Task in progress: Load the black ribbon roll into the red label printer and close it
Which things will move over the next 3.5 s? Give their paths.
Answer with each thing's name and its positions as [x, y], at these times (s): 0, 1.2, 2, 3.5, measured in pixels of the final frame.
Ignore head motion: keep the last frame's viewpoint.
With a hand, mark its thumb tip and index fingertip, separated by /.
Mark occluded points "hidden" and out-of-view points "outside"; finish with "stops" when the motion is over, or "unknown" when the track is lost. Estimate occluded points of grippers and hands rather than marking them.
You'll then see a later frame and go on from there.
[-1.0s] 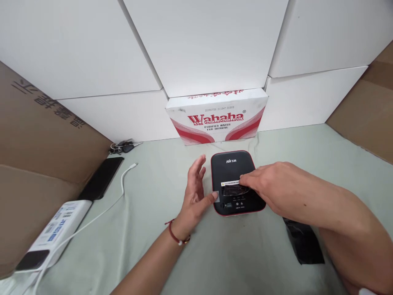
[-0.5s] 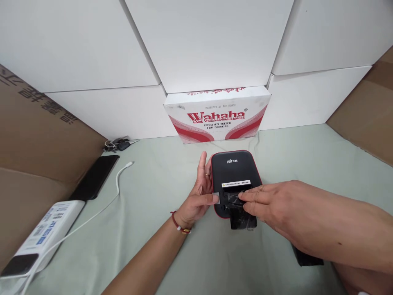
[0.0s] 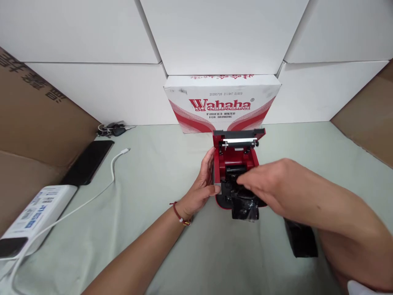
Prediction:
black ribbon roll: [241, 188] [271, 181] [269, 220] [269, 220]
black ribbon roll: [301, 238] [301, 238] [306, 217] [242, 187]
right hand: [252, 184]/[244, 192] [275, 168]/[265, 164] [308, 201]/[290, 199] [256, 148]/[245, 140]

